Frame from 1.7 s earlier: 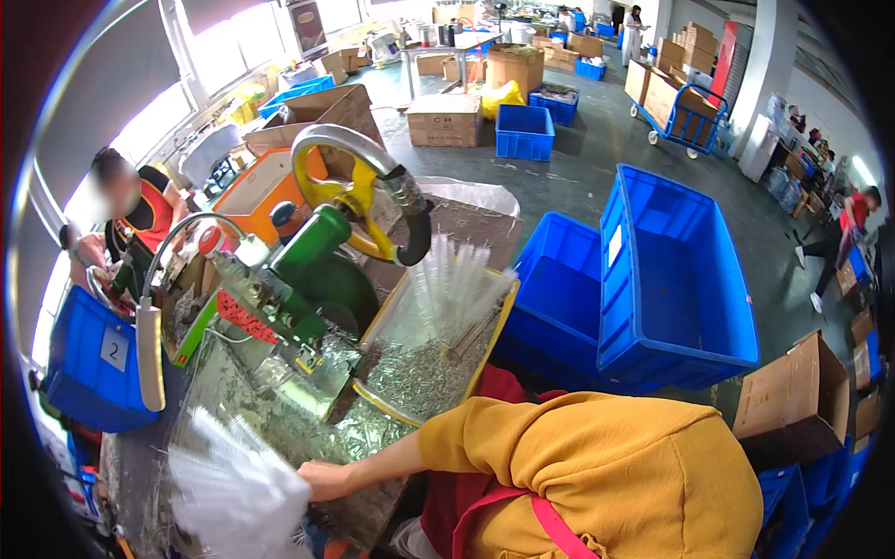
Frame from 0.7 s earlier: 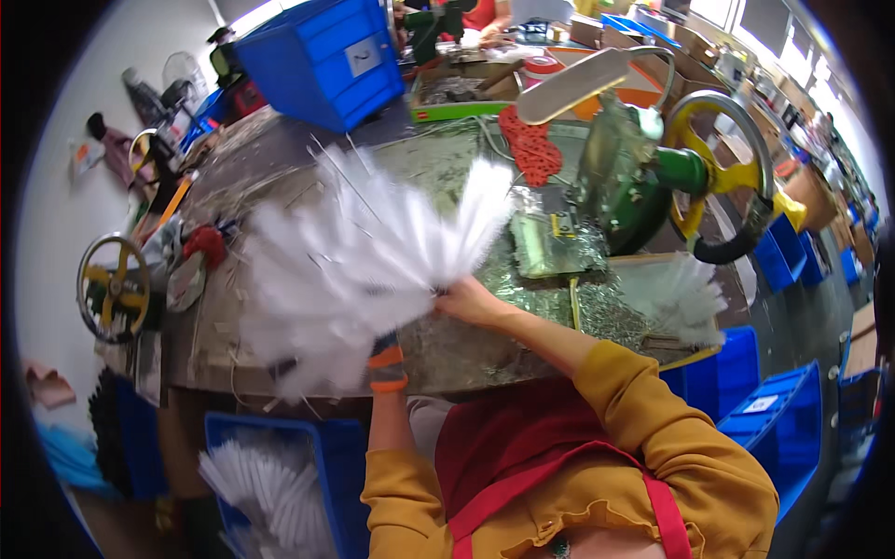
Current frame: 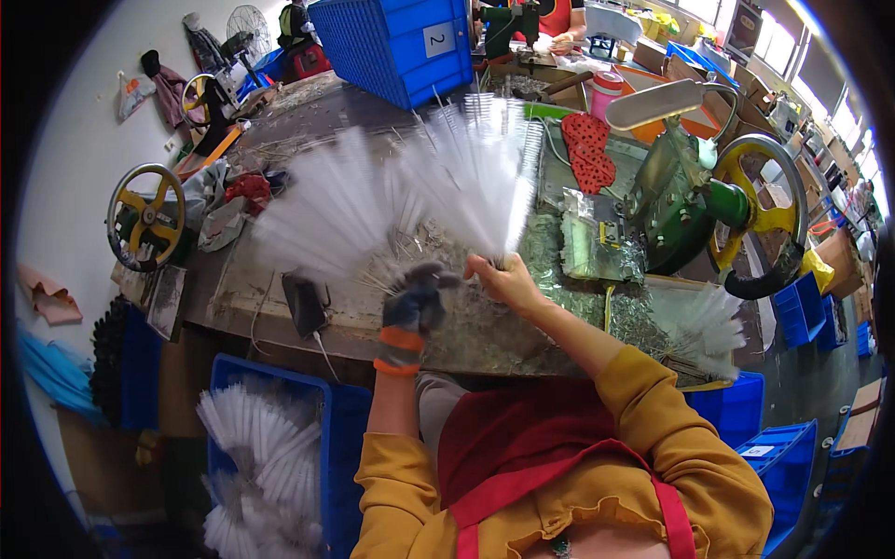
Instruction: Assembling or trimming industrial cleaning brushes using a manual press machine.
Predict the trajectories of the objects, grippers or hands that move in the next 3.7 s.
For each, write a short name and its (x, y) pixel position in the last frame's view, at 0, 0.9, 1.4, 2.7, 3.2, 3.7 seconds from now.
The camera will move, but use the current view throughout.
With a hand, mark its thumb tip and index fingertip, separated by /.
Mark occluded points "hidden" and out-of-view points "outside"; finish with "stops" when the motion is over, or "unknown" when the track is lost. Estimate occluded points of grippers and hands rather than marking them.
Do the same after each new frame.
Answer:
large bunch of white wire brushes: (473, 182) (451, 199) (478, 242) (480, 270) (476, 281) (464, 275)
left hand: (426, 283)/(437, 277) (409, 318)/(410, 304) (476, 302)/(501, 266) (469, 203)/(465, 187) (499, 230)/(484, 207) (483, 222)/(475, 185)
right hand: (469, 262)/(470, 280) (456, 282)/(458, 276) (503, 351)/(488, 354) (427, 176)/(444, 163) (452, 186)/(454, 167) (450, 179)/(454, 156)

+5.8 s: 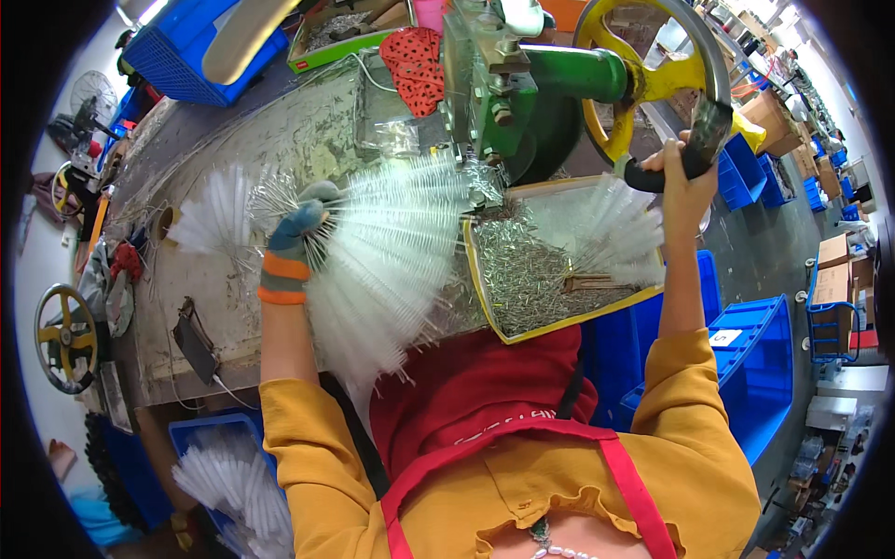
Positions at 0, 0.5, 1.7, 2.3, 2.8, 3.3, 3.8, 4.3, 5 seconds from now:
large bunch of white wire brushes: (371, 252) (379, 229) (376, 220) (385, 221) (386, 212) (395, 220) (386, 216) (389, 212) (386, 209)
left hand: (316, 208)/(331, 187) (321, 179)/(336, 165) (312, 179)/(326, 162) (320, 173)/(334, 156) (331, 157)/(342, 144) (339, 181)/(349, 178) (330, 178)/(333, 176) (332, 169)/(337, 168) (331, 158)/(336, 158)
right hand: (670, 138)/(681, 130) (686, 100)/(691, 93) (689, 121)/(695, 116) (673, 140)/(684, 137) (696, 91)/(696, 90) (693, 113)/(698, 107) (693, 104)/(697, 101) (696, 103)/(699, 96) (696, 97)/(696, 94)

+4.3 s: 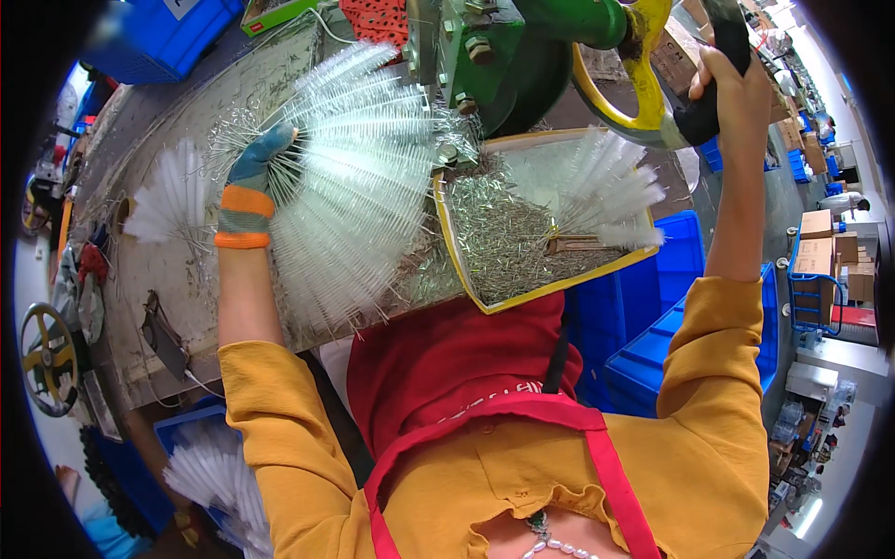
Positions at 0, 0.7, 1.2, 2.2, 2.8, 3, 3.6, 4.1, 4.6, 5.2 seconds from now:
large bunch of white wire brushes: (350, 175) (346, 171) (352, 175) (344, 179) (345, 167) (344, 164) (339, 159) (347, 153) (353, 163) (353, 163)
left hand: (283, 132)/(290, 131) (283, 120)/(289, 120) (290, 134)/(300, 132) (278, 128)/(292, 129) (269, 120)/(284, 117) (266, 123)/(281, 117) (263, 112)/(274, 111) (271, 101)/(278, 105) (283, 121)/(290, 118) (286, 120)/(293, 117)
right hand: (702, 60)/(705, 54) (703, 54)/(702, 52) (687, 91)/(697, 87) (695, 84)/(702, 77) (703, 54)/(703, 54) (719, 42)/(717, 53) (696, 79)/(702, 72) (695, 67)/(698, 71) (678, 97)/(688, 99) (668, 97)/(684, 96)

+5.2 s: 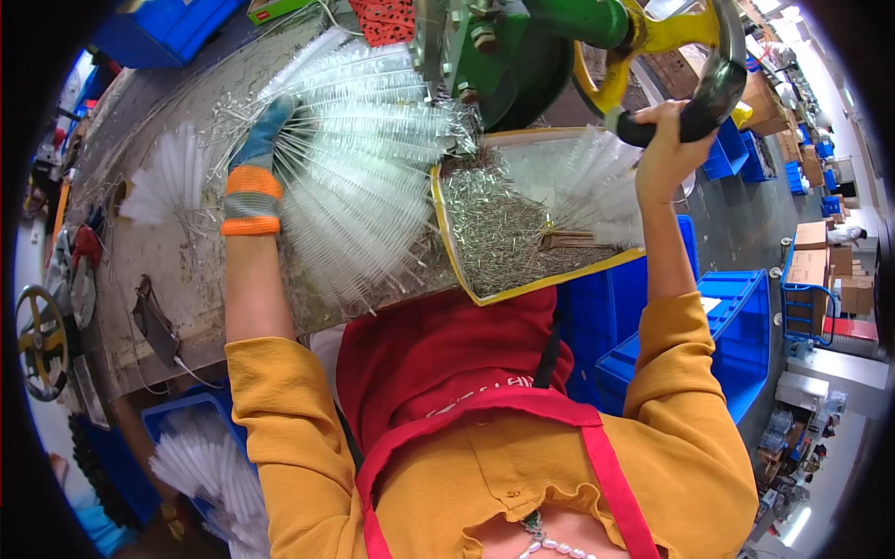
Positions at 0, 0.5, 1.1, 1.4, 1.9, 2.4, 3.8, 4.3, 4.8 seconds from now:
large bunch of white wire brushes: (352, 151) (346, 151) (347, 150) (340, 140) (341, 137) (339, 134) (347, 140) (340, 124) (338, 130)
left hand: (288, 106)/(295, 103) (275, 124)/(286, 113) (284, 108)/(290, 106) (282, 103)/(286, 99) (275, 101)/(277, 97) (270, 98)/(280, 100) (286, 108)/(291, 105) (266, 107)/(274, 102) (262, 105)/(275, 99)
right hand: (667, 98)/(683, 97) (675, 91)/(689, 93) (692, 64)/(696, 72) (695, 77)/(702, 78) (696, 58)/(700, 68) (704, 53)/(704, 64) (682, 80)/(693, 78) (695, 79)/(701, 77) (685, 82)/(695, 80)

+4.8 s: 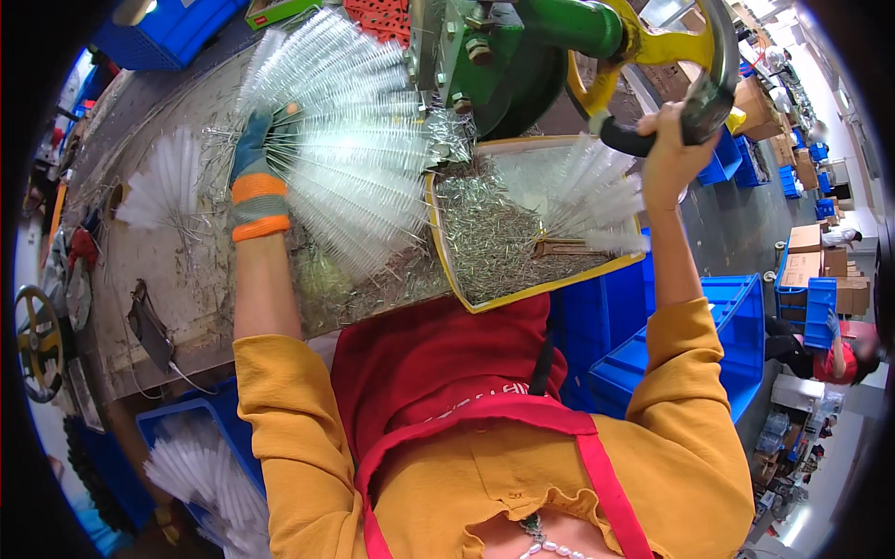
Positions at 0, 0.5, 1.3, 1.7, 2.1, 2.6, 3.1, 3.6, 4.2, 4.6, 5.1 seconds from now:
left hand: (259, 111)/(271, 105) (267, 121)/(278, 116) (271, 106)/(288, 104) (259, 105)/(274, 106) (263, 101)/(280, 100) (254, 116)/(271, 110) (250, 113)/(263, 112) (248, 109)/(262, 108) (241, 106)/(254, 99) (256, 107)/(267, 97) (269, 115)/(273, 111)
right hand: (677, 89)/(687, 87) (678, 99)/(692, 94) (681, 91)/(694, 89) (697, 39)/(700, 55) (676, 94)/(691, 93) (672, 102)/(689, 96) (694, 43)/(698, 65) (689, 83)/(693, 81) (706, 44)/(708, 56) (685, 85)/(691, 85) (686, 71)/(689, 74)

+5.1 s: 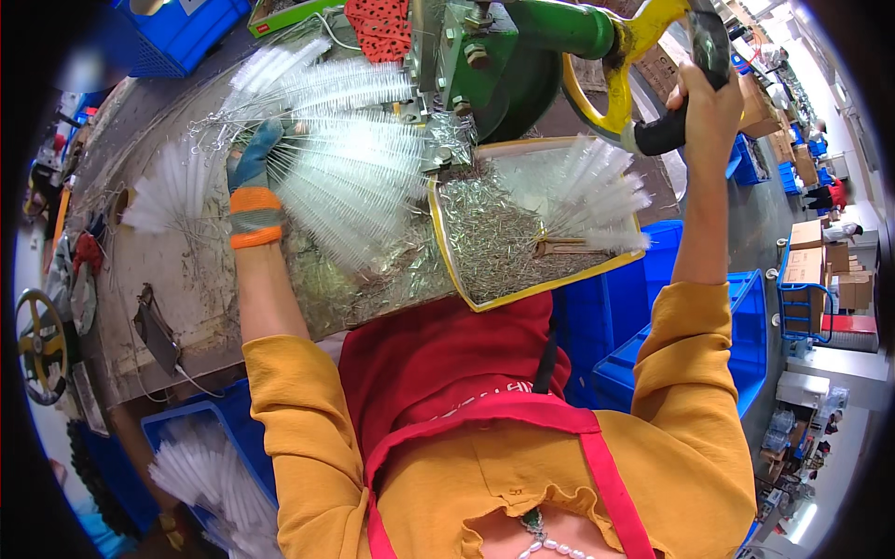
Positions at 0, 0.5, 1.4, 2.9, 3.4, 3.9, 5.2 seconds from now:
large bunch of white wire brushes: (333, 147) (334, 146) (347, 137) (329, 129) (329, 123) (333, 128) (335, 131)
left hand: (274, 121)/(278, 117) (249, 117)/(268, 111) (273, 101)/(290, 104) (274, 105)/(269, 102) (277, 96)/(272, 95) (273, 99)/(267, 97) (284, 102)/(276, 92)
right hand: (678, 69)/(681, 72) (684, 64)/(686, 70) (676, 74)/(681, 78) (678, 75)/(679, 79) (687, 38)/(687, 52) (668, 95)/(678, 94) (682, 74)/(683, 81)

